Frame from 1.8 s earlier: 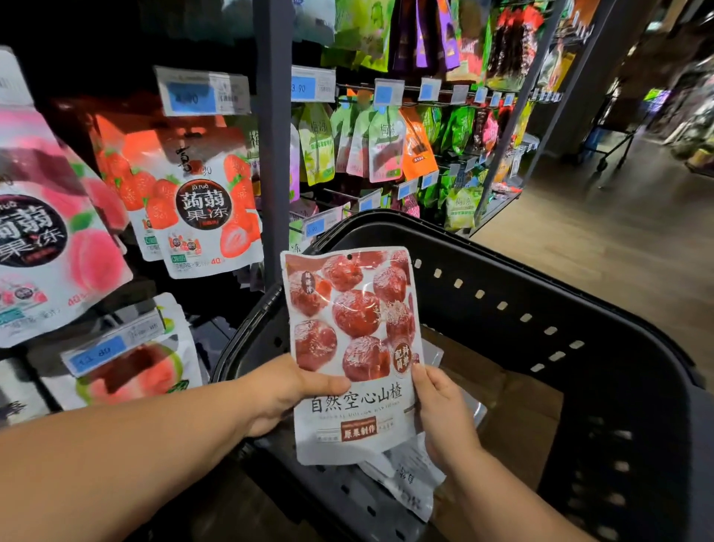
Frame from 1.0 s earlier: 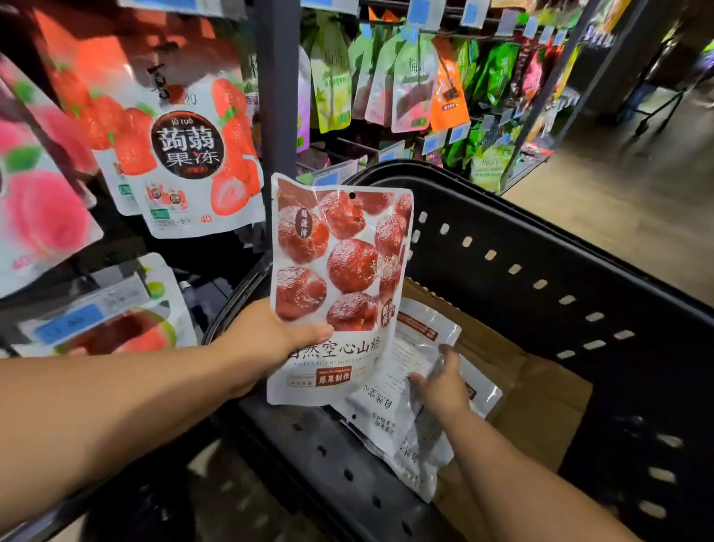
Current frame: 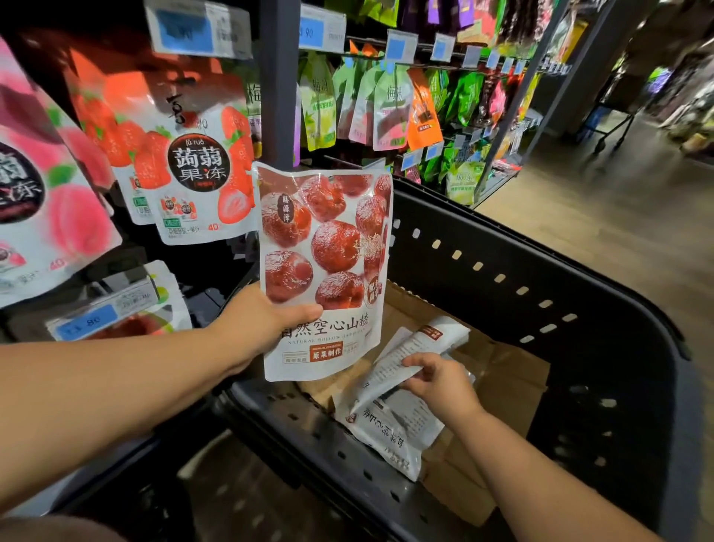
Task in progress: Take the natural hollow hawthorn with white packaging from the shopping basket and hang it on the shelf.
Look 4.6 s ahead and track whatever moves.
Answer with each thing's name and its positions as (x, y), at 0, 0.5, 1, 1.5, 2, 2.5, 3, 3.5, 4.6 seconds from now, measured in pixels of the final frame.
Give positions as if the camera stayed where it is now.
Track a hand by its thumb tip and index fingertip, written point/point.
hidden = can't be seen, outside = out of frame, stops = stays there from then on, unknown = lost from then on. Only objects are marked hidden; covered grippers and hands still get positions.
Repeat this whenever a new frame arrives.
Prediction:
white hawthorn pouch: (322, 272) (321, 261) (304, 240) (310, 249) (298, 274) (282, 284) (277, 292) (275, 311) hidden
white hawthorn pouch: (402, 367) (401, 353) (426, 352) (446, 317) (391, 289) (353, 271) (355, 280) (357, 286) (370, 257)
white hawthorn pouch: (402, 425) (402, 425) (402, 425) (402, 425) (402, 425) (402, 425) (402, 425) (402, 425) (433, 354)
left hand: (321, 314)/(316, 289) (319, 303)/(315, 276) (307, 280)/(303, 257) (312, 285)/(306, 260) (327, 289)/(327, 271) (340, 320)/(337, 291) (327, 313)/(327, 296) (322, 313)/(313, 292) (319, 285)/(309, 266)
right hand: (400, 387)/(402, 365) (408, 367)/(414, 368) (467, 326)/(474, 342) (490, 303)/(483, 312) (447, 277)/(442, 290) (417, 261)/(413, 277) (392, 274)/(394, 272) (432, 359)/(442, 356) (475, 338)/(487, 356)

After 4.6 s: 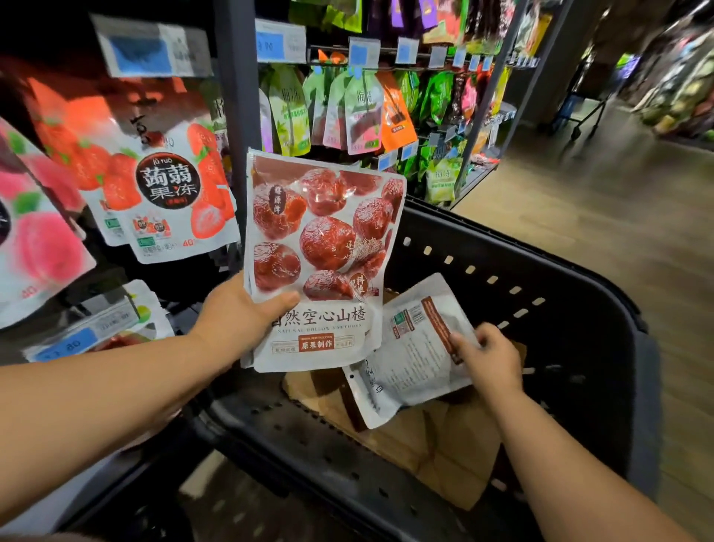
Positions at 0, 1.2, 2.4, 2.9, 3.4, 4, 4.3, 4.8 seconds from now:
white hawthorn pouch: hidden hidden hidden hidden hidden hidden (243, 268) (272, 285)
white hawthorn pouch: (320, 263) (272, 214) (302, 254) (303, 233) (305, 220) (303, 161) (281, 154) (297, 186)
white hawthorn pouch: (411, 350) (706, 158) (396, 98) (394, 120) hidden hidden hidden (508, 0)
left hand: (296, 291)/(285, 273) (261, 237)/(247, 233) (311, 248)/(308, 242) (299, 245)/(292, 237) (293, 234)/(282, 218) (294, 180)/(281, 170) (291, 158)/(277, 169) (309, 193)/(289, 183)
right hand: (455, 331)/(467, 347) (603, 249)/(598, 269) (394, 289)/(434, 229) (420, 264)/(421, 236) (500, 227)/(482, 219) (631, 157)/(585, 164) (547, 133)/(508, 142) (503, 151)/(481, 163)

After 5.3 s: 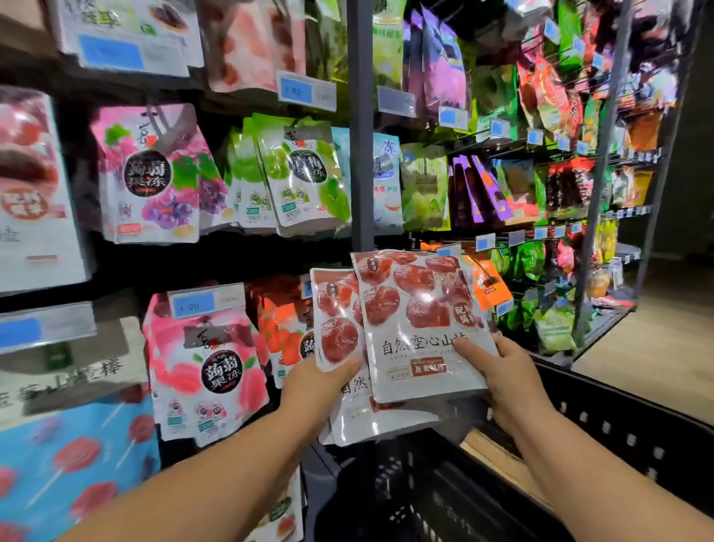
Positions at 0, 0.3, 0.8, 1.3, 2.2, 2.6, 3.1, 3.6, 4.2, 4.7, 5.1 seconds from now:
white hawthorn pouch: (348, 355) (315, 367) (245, 358) (93, 342) outside outside outside outside outside outside outside
white hawthorn pouch: (424, 324) (395, 326) (349, 309) (222, 275) outside outside outside outside outside outside outside
left hand: (358, 355)/(348, 352) (324, 373)/(313, 366) (266, 365)/(248, 363) (124, 343)/(113, 353) outside outside outside outside outside outside outside
right hand: (452, 344)/(457, 337) (429, 353)/(435, 339) (381, 336)/(394, 323) (264, 312)/(284, 288) (38, 274)/(106, 251) (8, 234)/(102, 206) outside/(14, 201) outside/(25, 201) outside/(49, 206) outside/(67, 214) outside

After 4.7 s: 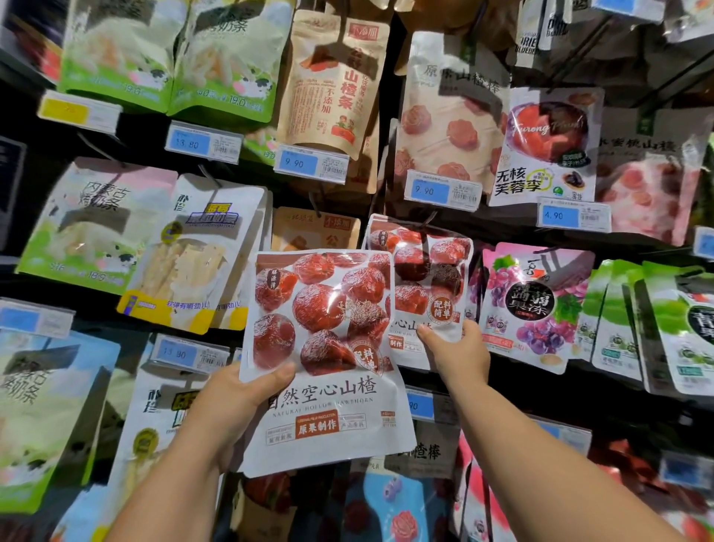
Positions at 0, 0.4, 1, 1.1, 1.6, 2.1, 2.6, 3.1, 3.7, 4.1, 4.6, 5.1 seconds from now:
white hawthorn pouch: hidden hidden (258, 355) (258, 353) (285, 353) (289, 350) (282, 350) (275, 350) (282, 353) (283, 352) (292, 350) (317, 354)
white hawthorn pouch: (325, 360) (332, 357) (340, 359) (341, 357) (397, 329) (424, 304) (424, 293) (426, 293) (426, 297) (418, 295) (421, 296) (431, 298)
left hand: (297, 369)/(292, 375) (302, 369)/(298, 374) (321, 371)/(310, 372) (329, 369)/(308, 370) (292, 354)/(283, 355) (282, 349)/(279, 347) (280, 354)/(272, 348) (260, 352)/(262, 346) (270, 353)/(268, 353) (270, 355)/(268, 353) (272, 351)/(276, 353) (290, 354)/(297, 357)
right hand: (423, 323)/(459, 318) (411, 334)/(401, 347) (390, 342)/(373, 350) (391, 343)/(375, 353) (436, 313)/(429, 329) (461, 294)/(454, 307) (461, 284)/(454, 304) (465, 284)/(460, 309) (466, 283)/(463, 303) (457, 291)/(460, 304) (454, 302)/(477, 299) (367, 358)/(375, 339)

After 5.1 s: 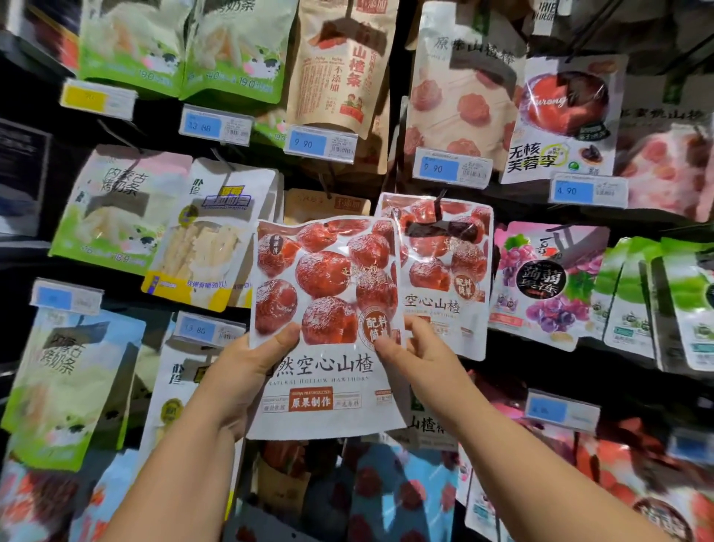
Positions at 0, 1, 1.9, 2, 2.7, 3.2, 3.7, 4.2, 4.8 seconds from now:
white hawthorn pouch: (327, 327) (438, 280) (432, 278) (432, 277) (423, 278) (421, 278) (425, 277) (420, 289) (420, 289)
left hand: (301, 327)/(308, 330) (429, 272)/(424, 276) (415, 262)/(372, 225) (424, 266)/(399, 227) (430, 290)/(402, 243) (430, 294)/(399, 246) (429, 286)/(400, 241) (470, 159)/(456, 143) (493, 164)/(452, 177)
right hand: (375, 330)/(383, 315) (465, 290)/(476, 272) (457, 283)/(500, 250) (457, 286)/(492, 246) (444, 289)/(469, 256) (442, 292)/(467, 260) (459, 307)/(476, 275) (573, 176)/(573, 166) (567, 162)/(589, 191)

